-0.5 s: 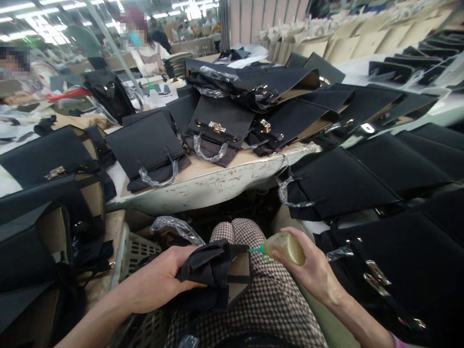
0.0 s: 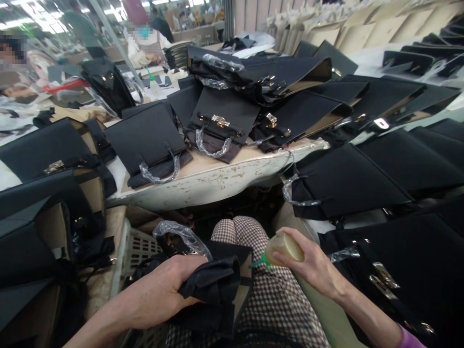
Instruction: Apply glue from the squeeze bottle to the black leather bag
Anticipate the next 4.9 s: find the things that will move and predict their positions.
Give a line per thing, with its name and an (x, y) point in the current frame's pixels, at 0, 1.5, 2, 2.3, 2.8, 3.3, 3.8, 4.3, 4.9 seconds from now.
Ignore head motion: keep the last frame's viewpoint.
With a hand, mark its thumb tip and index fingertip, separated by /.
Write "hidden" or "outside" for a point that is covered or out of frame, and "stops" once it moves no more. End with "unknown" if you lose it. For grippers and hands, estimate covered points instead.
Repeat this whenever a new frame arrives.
glue squeeze bottle with green nozzle: (283, 250) (290, 266) (291, 267) (301, 269) (297, 277) (301, 283) (316, 314) outside (320, 346)
black leather handbag: (207, 288) hidden (209, 301) (209, 304) (208, 306) (210, 308) (207, 311) stops
right hand: (275, 249)/(277, 235) (281, 264)/(285, 248) (282, 265)/(285, 249) (294, 265)/(297, 251) (287, 275)/(291, 258) (292, 276)/(292, 263) (308, 306)/(304, 281) (323, 337)/(307, 300) (315, 331)/(304, 296)

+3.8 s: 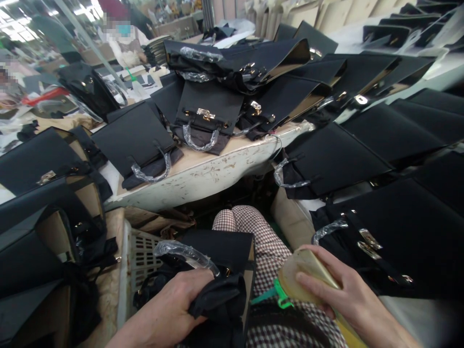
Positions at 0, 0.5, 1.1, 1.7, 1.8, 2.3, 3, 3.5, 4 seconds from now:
glue squeeze bottle with green nozzle: (306, 277) (314, 302) (310, 302) (304, 278) (305, 285) (304, 278) (299, 264) (298, 263) (304, 258)
left hand: (202, 311)/(206, 308) (210, 302)/(207, 303) (212, 303)/(203, 303) (211, 301)/(206, 301) (211, 301)/(205, 301) (211, 302)/(205, 302) (211, 296)/(205, 297) (213, 293)/(205, 293) (213, 296)/(209, 296)
right hand: (297, 270)/(296, 253) (308, 290)/(299, 267) (303, 289)/(296, 265) (298, 271)/(298, 254) (298, 273)/(297, 256) (297, 268)/(295, 254) (293, 258)/(294, 247) (290, 260)/(294, 247) (298, 248)/(300, 242)

